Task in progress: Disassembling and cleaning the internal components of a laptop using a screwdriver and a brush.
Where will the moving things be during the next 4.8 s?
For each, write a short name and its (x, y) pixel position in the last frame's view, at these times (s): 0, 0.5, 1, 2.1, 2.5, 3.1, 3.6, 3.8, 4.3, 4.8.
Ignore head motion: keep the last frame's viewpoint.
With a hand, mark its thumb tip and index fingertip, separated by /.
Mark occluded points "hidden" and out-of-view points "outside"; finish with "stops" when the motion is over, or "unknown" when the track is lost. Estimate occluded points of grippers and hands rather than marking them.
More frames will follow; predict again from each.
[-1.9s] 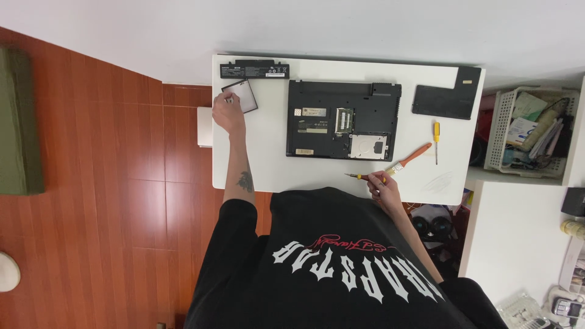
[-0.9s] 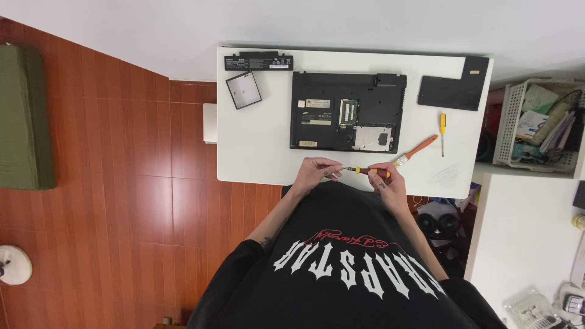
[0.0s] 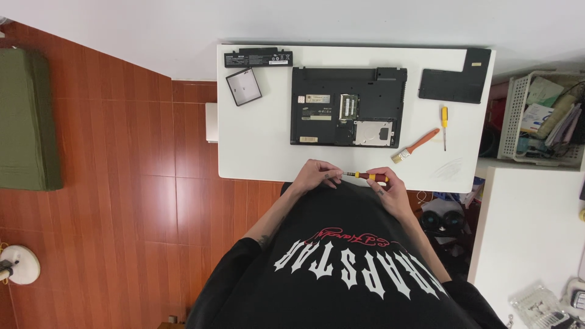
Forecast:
red and yellow screwdriver: (367, 176) (371, 168) (374, 154) (362, 143) stops
left hand: (341, 174)/(342, 172) (346, 159)/(348, 162) (353, 154)/(350, 148) (324, 157)/(324, 152) (323, 156)/(324, 152) (319, 156)/(322, 152) (318, 155)/(321, 152) (317, 156)/(322, 152) stops
right hand: (368, 179)/(369, 170) (374, 170)/(375, 164) (376, 157)/(380, 151) (361, 146)/(371, 145) (359, 151)/(365, 145) (354, 143)/(368, 139) (356, 151)/(361, 145) (357, 149)/(362, 135) (360, 146)/(369, 142) (360, 151)/(363, 140)

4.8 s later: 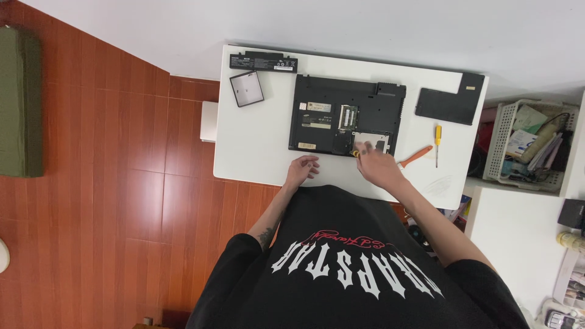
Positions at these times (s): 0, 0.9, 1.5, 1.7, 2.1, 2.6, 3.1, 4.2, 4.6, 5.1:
left hand: (310, 165)/(318, 158) (288, 148)/(281, 145) (294, 147)/(288, 142) stops
right hand: (357, 161)/(360, 151) (354, 157)/(362, 152) (355, 153)/(367, 155) (355, 157)/(360, 158) (352, 154)/(363, 162) (357, 159)/(359, 152) (356, 154)/(368, 159) (352, 154)/(361, 154) (357, 157)/(362, 151) (359, 161)/(363, 155)

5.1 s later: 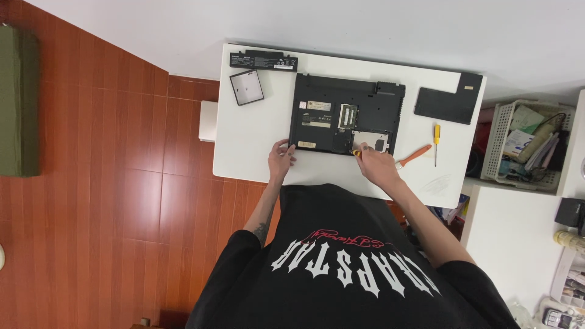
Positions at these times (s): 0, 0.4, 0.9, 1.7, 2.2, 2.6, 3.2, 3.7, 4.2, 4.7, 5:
red and yellow screwdriver: (357, 153) (384, 144) (372, 174) (368, 173) (369, 173) (371, 166) (361, 160) (363, 167) (370, 167) (410, 141) (406, 135)
left hand: (293, 146)/(288, 141) (288, 137)/(281, 134) (250, 82)/(250, 76) (248, 82)/(249, 84) (252, 83)/(249, 81) (263, 91)/(264, 88) (336, 157)/(337, 151) (340, 167)/(342, 156) (347, 165)/(349, 152) (312, 150)/(312, 142) (278, 146)/(277, 144)
right hand: (359, 160)/(363, 154) (384, 145)/(390, 141) (374, 171)/(376, 172) (370, 171)/(372, 171) (371, 171)/(372, 172) (373, 164)/(373, 164) (365, 161)/(364, 157) (365, 171)/(366, 163) (374, 169)/(372, 163) (407, 144)/(413, 140) (403, 139)/(407, 134)

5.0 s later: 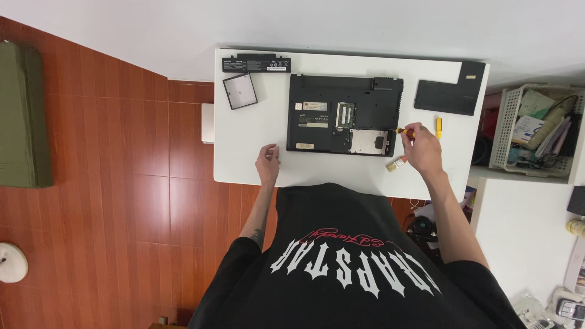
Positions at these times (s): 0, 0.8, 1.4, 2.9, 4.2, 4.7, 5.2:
red and yellow screwdriver: (405, 132) (394, 129) (394, 127) (393, 129) (394, 131) stops
right hand: (402, 135)/(407, 131) (395, 128)/(408, 131) (394, 124)/(405, 128) (392, 134)/(396, 125) (393, 128)/(406, 129) (395, 136)/(400, 128) (397, 134)/(405, 121)

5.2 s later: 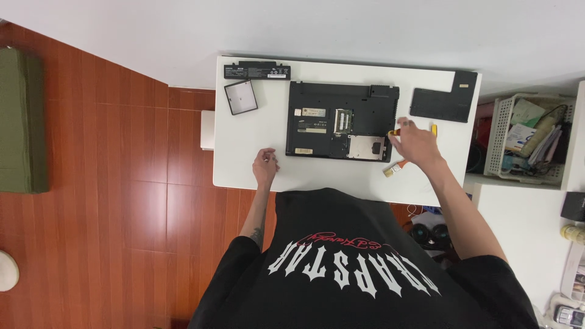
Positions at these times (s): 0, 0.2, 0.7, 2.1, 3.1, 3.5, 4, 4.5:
red and yellow screwdriver: (395, 133) (393, 133) (396, 134) (378, 179) (365, 164) (359, 167) (359, 176) (377, 173)
left hand: (271, 156)/(274, 152) (271, 156)/(274, 152) (271, 156)/(274, 152) (232, 104)/(231, 105) (296, 136)/(294, 131) (334, 166)/(333, 159) (336, 174)/(337, 165) (352, 176)/(351, 153)
right hand: (394, 138)/(401, 126) (393, 133)/(405, 125) (395, 139)/(401, 131) (384, 176)/(382, 180) (368, 164)/(369, 161) (364, 167)/(363, 164) (361, 176)/(363, 170) (381, 174)/(383, 170)

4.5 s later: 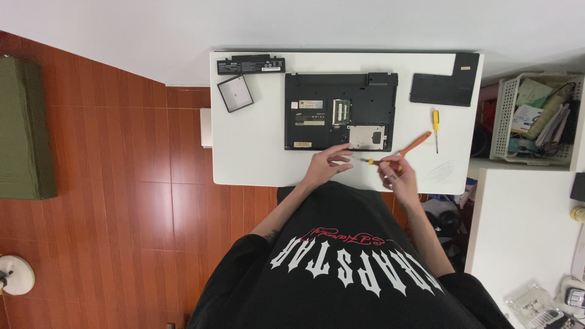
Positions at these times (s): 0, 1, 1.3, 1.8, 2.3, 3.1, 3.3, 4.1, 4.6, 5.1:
red and yellow screwdriver: (378, 163) (402, 152) (400, 151) (403, 148) (405, 156) stops
left hand: (353, 167)/(351, 144) (285, 149)/(279, 144) (285, 148)/(279, 144) (286, 148)/(279, 143) (355, 150)/(353, 146) (389, 147)/(389, 145) (386, 145)/(387, 143) (387, 152)/(388, 149) (379, 148)/(382, 139) (374, 149)/(375, 142)
right hand: (383, 163)/(385, 160) (398, 155)/(404, 151) (395, 155)/(401, 151) (401, 152)/(405, 149) (406, 157)/(409, 153) (412, 158)/(414, 154) (412, 156)/(415, 151) (411, 158)/(413, 150) (410, 158)/(413, 152) (404, 159)/(405, 152)

